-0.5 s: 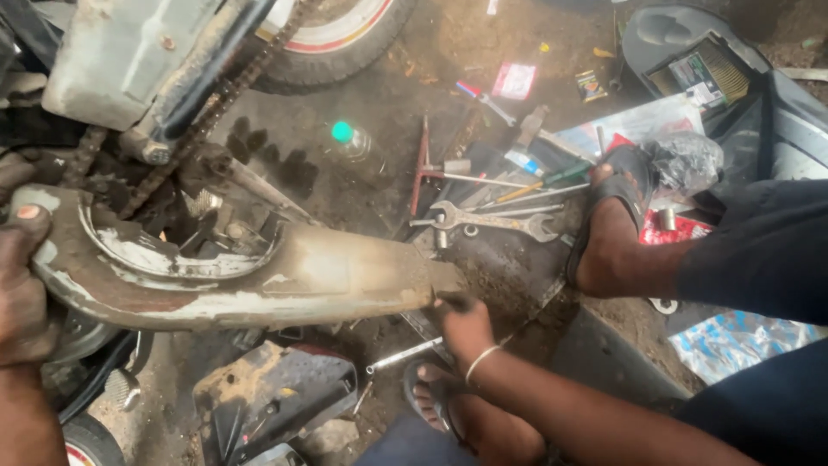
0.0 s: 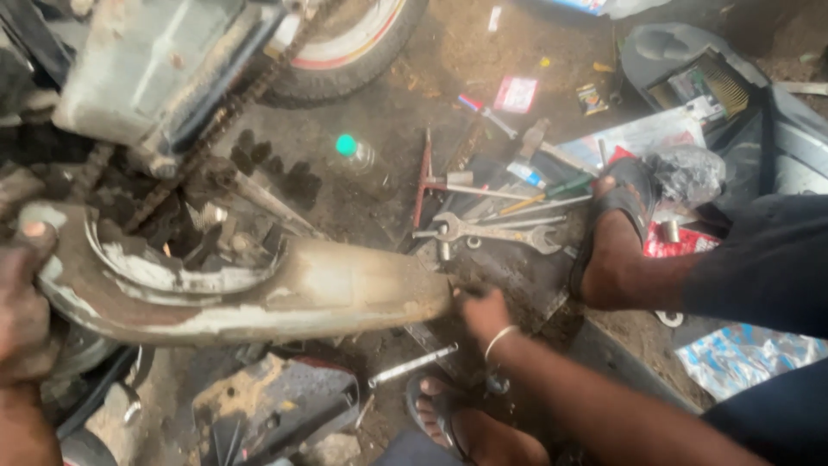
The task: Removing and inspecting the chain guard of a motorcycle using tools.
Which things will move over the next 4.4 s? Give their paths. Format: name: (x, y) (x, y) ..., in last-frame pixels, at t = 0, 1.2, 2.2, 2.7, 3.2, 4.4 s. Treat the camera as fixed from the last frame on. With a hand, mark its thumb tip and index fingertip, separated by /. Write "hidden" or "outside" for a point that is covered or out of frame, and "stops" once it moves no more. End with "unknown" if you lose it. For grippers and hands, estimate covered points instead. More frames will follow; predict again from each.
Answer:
worn grey metal chain guard: (252, 302) (204, 280) (231, 304) (224, 316) (207, 309) (244, 297)
small dark scraping tool: (468, 290) (447, 252) (468, 292) (466, 273) (461, 272) (488, 274)
left hand: (40, 210)/(37, 163) (27, 211)/(21, 165) (29, 229)/(22, 176) (27, 230)/(24, 187) (18, 224)/(18, 183) (44, 221)/(42, 180)
right hand: (456, 296)/(458, 293) (451, 293)/(449, 286) (451, 291)/(451, 285) (454, 289)/(455, 281) (452, 286)/(454, 281) (471, 289)/(470, 286)

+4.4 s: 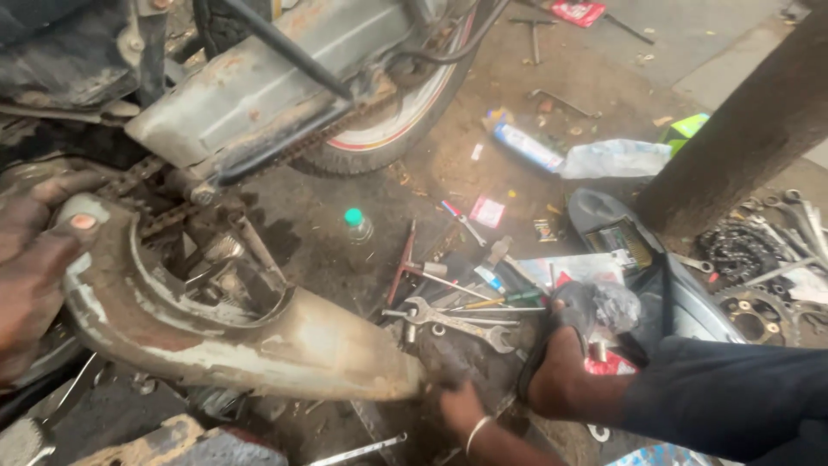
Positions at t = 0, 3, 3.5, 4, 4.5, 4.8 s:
worn grey metal chain guard: (233, 347) hidden hidden (215, 351) (232, 344) (234, 358)
small dark scraping tool: (446, 375) (449, 390) (443, 383) (429, 396) (444, 404) (425, 393)
right hand: (429, 389)/(427, 386) (437, 398)/(427, 389) (444, 404)/(433, 398) (451, 413)/(422, 376) (468, 435)/(458, 418) (437, 421)/(415, 390)

